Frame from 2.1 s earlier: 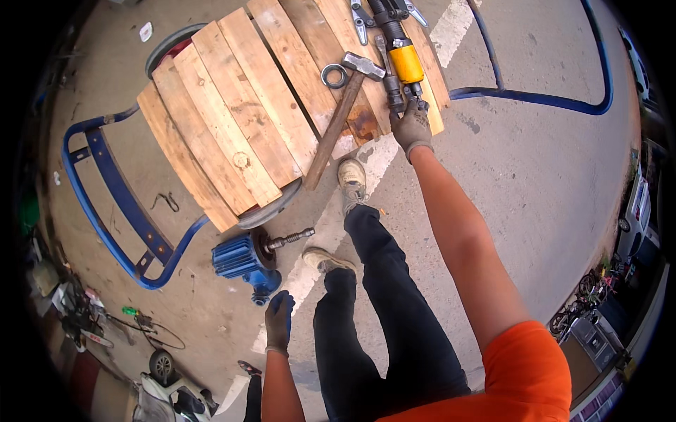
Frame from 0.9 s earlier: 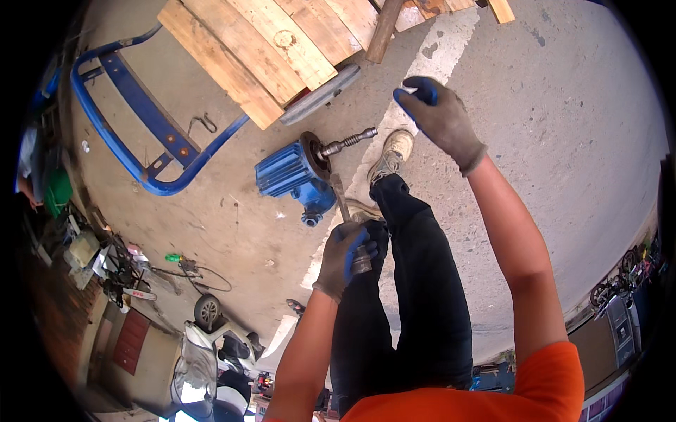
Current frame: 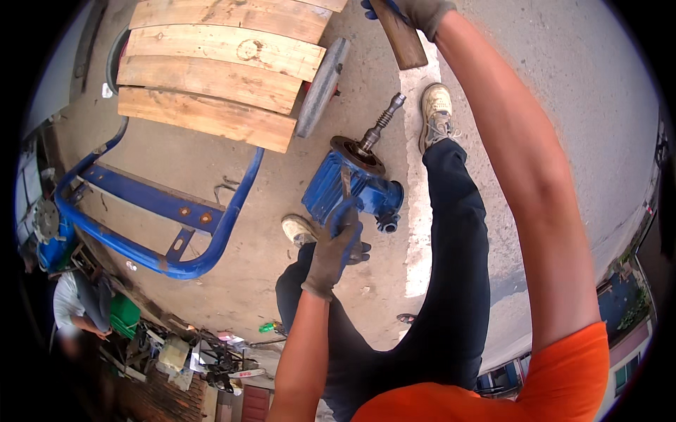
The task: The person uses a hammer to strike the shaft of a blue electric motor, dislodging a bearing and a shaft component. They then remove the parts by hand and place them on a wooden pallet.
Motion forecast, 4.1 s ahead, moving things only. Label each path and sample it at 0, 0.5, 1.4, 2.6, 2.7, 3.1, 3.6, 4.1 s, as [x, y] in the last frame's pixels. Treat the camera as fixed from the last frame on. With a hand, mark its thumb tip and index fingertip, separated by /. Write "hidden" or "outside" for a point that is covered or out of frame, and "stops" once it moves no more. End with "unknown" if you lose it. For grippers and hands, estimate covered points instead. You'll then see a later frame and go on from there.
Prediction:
sledgehammer with wooden handle: [395, 23] [464, 179] [460, 126] [393, 111] [423, 111] [454, 214] [440, 204] [433, 206]
metal chisel with thick round grip: [351, 211] [307, 157] [320, 120] [308, 125] [293, 124] [254, 117] [252, 102] [249, 100]
left hand: [355, 224]/[356, 211] [346, 211]/[350, 172] [360, 181]/[363, 163] [348, 170]/[350, 155] [355, 172]/[355, 157] [343, 170]/[343, 151] [351, 171]/[356, 154] [349, 170]/[352, 153]
right hand: outside [458, 185]/[451, 182] [438, 183]/[443, 174] [404, 172]/[404, 160] [431, 177]/[432, 163] [446, 210]/[453, 206] [429, 214]/[440, 203] [424, 214]/[433, 206]

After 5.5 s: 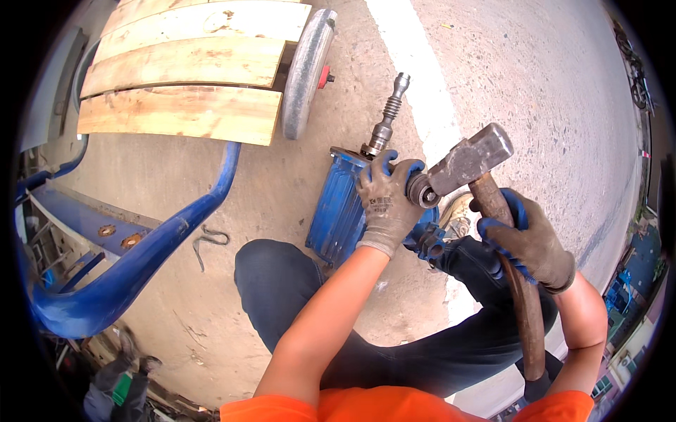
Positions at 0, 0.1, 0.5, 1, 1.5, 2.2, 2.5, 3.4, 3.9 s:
sledgehammer with wooden handle: [499, 227] [502, 233] [493, 252] [534, 260] [521, 269] [501, 250] hidden [547, 270] [520, 267]
metal chisel with thick round grip: [414, 185] [411, 188] [405, 189] [425, 186] [418, 184] [409, 191] [409, 195] [419, 194] [413, 199]
left hand: [420, 191]/[411, 160] [425, 201]/[411, 163] [397, 170]/[406, 162] [421, 157]/[427, 170] [412, 157]/[416, 170] [408, 162]/[412, 172] [405, 167]/[405, 176] [411, 166]/[412, 177] [407, 170]/[411, 180]
right hand: [486, 229]/[480, 213] [485, 232]/[475, 216] [471, 232]/[467, 229] [516, 239]/[506, 229] [500, 252]/[492, 239] [462, 226]/[466, 223] unknown

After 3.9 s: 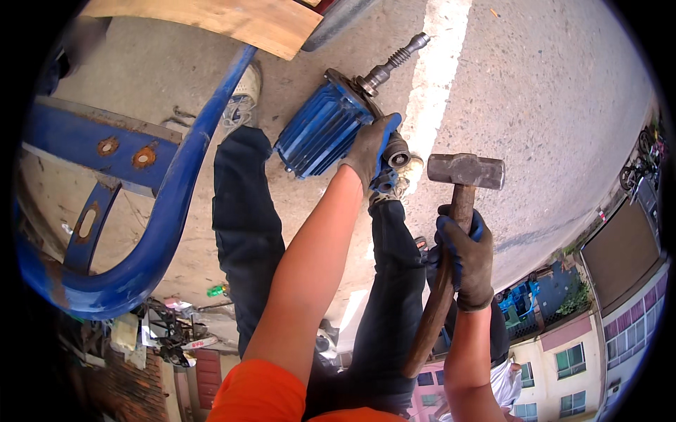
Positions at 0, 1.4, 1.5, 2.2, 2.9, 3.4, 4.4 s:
sledgehammer with wooden handle: [454, 243] [434, 228] [434, 229] [450, 254] [463, 274] [448, 254] [626, 279]
right hand: [446, 221]/[443, 212] [420, 202]/[424, 200] [420, 200]/[425, 203] unknown

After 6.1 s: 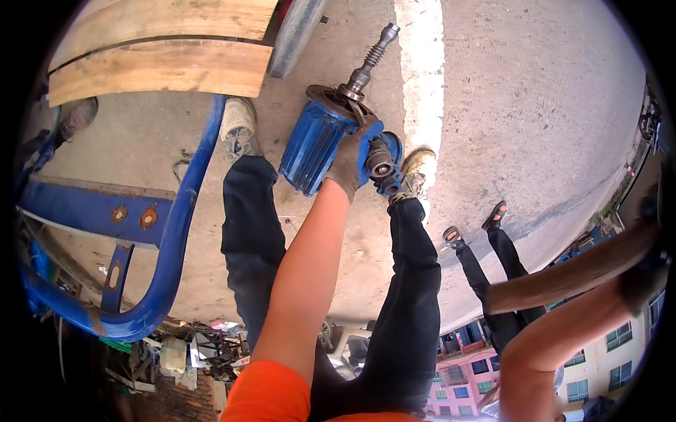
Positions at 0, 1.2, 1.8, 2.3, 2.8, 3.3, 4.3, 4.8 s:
sledgehammer with wooden handle: hidden [565, 213] [409, 261] [449, 191] [442, 185] [430, 252] [491, 106] [541, 100]
metal chisel with thick round grip: [374, 151] [370, 153] [377, 159] [368, 168] [371, 207] [401, 279] [489, 149] [536, 129]
steel worm shaft: [372, 58] [372, 58] [372, 58] [372, 58] [372, 58] [372, 58] outside outside
left hand: [382, 123]/[381, 130] [378, 126]/[373, 138] [387, 146]/[389, 152] [382, 170]/[375, 172] [385, 202]/[378, 203] [391, 266]/[410, 267] [500, 138]/[504, 148] [545, 134]/[561, 131]

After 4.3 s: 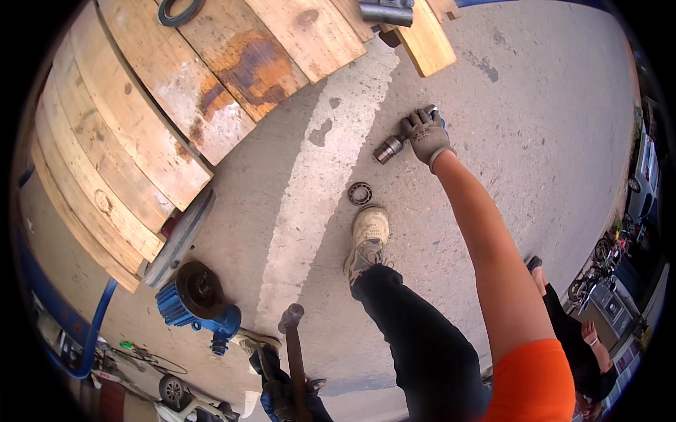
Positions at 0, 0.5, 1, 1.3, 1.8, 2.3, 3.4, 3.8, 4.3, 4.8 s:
sledgehammer with wooden handle: [295, 353] [331, 371] [317, 385] [326, 378] [327, 365] [323, 377] [273, 384] [277, 376] [274, 379] [281, 396]
metal chisel with thick round grip: [270, 385] [313, 388] [306, 399] [309, 388] [310, 377] [305, 383] [264, 378] [265, 374] [267, 377] [271, 395]
steel worm shaft: [404, 137] [305, 181] [125, 60] [156, 36] stops
round ball bearing: [360, 193] [360, 193] [360, 193] [360, 193] [344, 194] [226, 12] hidden hidden hidden hidden
bunch of thin metal rings: hidden hidden hidden hidden hidden hidden hidden [215, 281] [214, 333] [180, 353]
left hand: [278, 384]/[291, 383] [312, 397]/[343, 392] [304, 405]/[325, 401] [311, 396]/[333, 390] [312, 385]/[333, 381] [308, 397]/[330, 389] [271, 391]/[287, 388] [276, 389]/[291, 388] [270, 385]/[285, 386] [271, 401]/[290, 402]
right hand: [401, 135]/[393, 120] [316, 200]/[328, 179] [114, 102]/[152, 70] [223, 193]/[251, 163] [336, 206]/[341, 176] [233, 44]/outside [210, 295]/[194, 273] [217, 294]/[206, 271] [223, 350]/[197, 313] [195, 386]/[155, 326]

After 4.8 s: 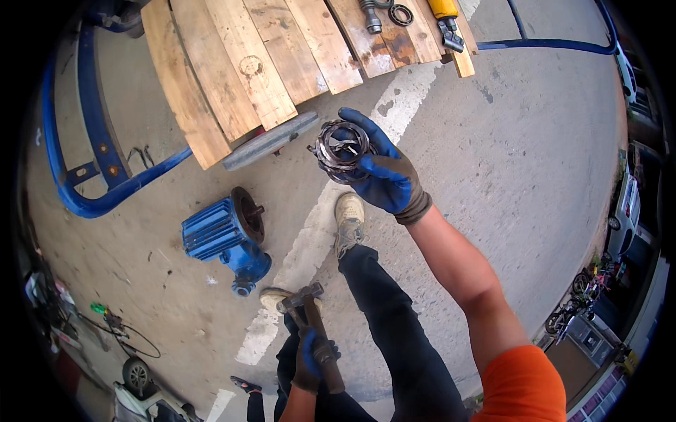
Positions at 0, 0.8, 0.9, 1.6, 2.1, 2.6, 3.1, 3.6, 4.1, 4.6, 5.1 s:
sledgehammer with wooden handle: [317, 327] [334, 301] [337, 302] [319, 320] [262, 377] [288, 361] [375, 236] [366, 238] stops
metal chisel with thick round grip: [302, 329] [322, 295] [325, 297] [313, 347] [205, 384] [263, 359] [371, 227] [331, 228] stops
blue electric motor: [226, 235] [226, 235] [226, 235] [226, 235] [226, 235] [226, 235] [226, 235] [226, 235] [224, 236] [225, 239] [255, 303]
bunch of thin metal rings: [342, 150] [407, 9] [416, 9] [417, 21] stops
left hand: [306, 331]/[323, 338] [318, 311]/[336, 313] [318, 314]/[336, 315] [295, 336]/[320, 335] [222, 356]/[238, 364] [250, 347]/[247, 344] [225, 293]/[223, 292] [205, 198]/[205, 194] [206, 188]/[210, 196] [207, 192]/[215, 199] [211, 234]/[228, 234]
right hand: [365, 162]/[344, 115] [399, 24]/[412, 0] [392, 32]/[406, 4] [326, 313]/[313, 323] [256, 365]/[244, 361] [282, 353]/[269, 345] [360, 239]/[365, 232] [286, 261]/[282, 261] [262, 267]/[255, 261] [254, 282]/[259, 276] [324, 348]/[331, 331]

